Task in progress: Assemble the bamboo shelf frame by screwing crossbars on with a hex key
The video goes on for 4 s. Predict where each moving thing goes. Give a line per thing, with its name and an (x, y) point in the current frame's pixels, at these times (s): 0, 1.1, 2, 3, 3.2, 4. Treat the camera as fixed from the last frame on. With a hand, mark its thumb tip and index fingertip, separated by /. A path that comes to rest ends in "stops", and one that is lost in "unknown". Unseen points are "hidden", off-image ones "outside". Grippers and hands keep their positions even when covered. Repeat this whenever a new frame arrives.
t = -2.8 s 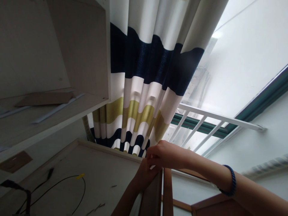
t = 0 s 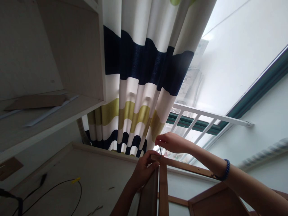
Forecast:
right hand: (155, 145)/(158, 146) (152, 162)/(157, 165) (147, 154)/(145, 147) (162, 157)/(154, 147) (161, 158)/(156, 149) (162, 159)/(168, 157)

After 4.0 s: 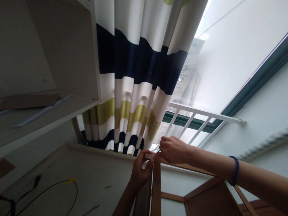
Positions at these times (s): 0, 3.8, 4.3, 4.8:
metal hex key: (157, 151) outside outside outside
left hand: (153, 159)/(151, 155) (94, 214)/(95, 214) unknown
right hand: (157, 157)/(163, 155) outside outside outside

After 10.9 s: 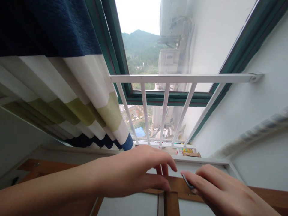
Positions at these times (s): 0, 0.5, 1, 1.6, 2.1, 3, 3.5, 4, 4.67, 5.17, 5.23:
metal hex key: (188, 182) hidden hidden (170, 185) (168, 179) (167, 187) (170, 188) (175, 213) (159, 185) (150, 169) (153, 168)
small metal screw: hidden (166, 182) (166, 183) (166, 185) (166, 186) (164, 192) hidden hidden hidden (162, 194) (163, 191)
left hand: (169, 188)/(175, 181) (170, 177)/(159, 194) (170, 185)/(172, 192) (174, 184)/(168, 194) (170, 182)/(165, 194) (171, 191)/(170, 182) (166, 203)/(174, 193) (166, 200)/(174, 193) outside/(144, 194) outside/(158, 184) outside/(157, 185)

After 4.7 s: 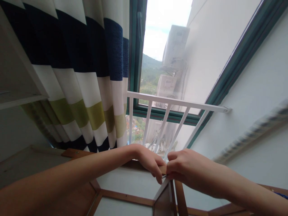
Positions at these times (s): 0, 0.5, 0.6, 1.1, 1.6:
metal hex key: (172, 168) (165, 158) (167, 158) (173, 160) (177, 168)
left hand: (165, 188)/(159, 179) (164, 188)/(166, 175) (164, 189)/(165, 177) (172, 177)/(164, 179) (175, 170)/(163, 172)
right hand: (169, 174)/(172, 184) (167, 163)/(157, 153) (169, 164)/(160, 157) (167, 164)/(167, 154) (175, 162)/(182, 166)

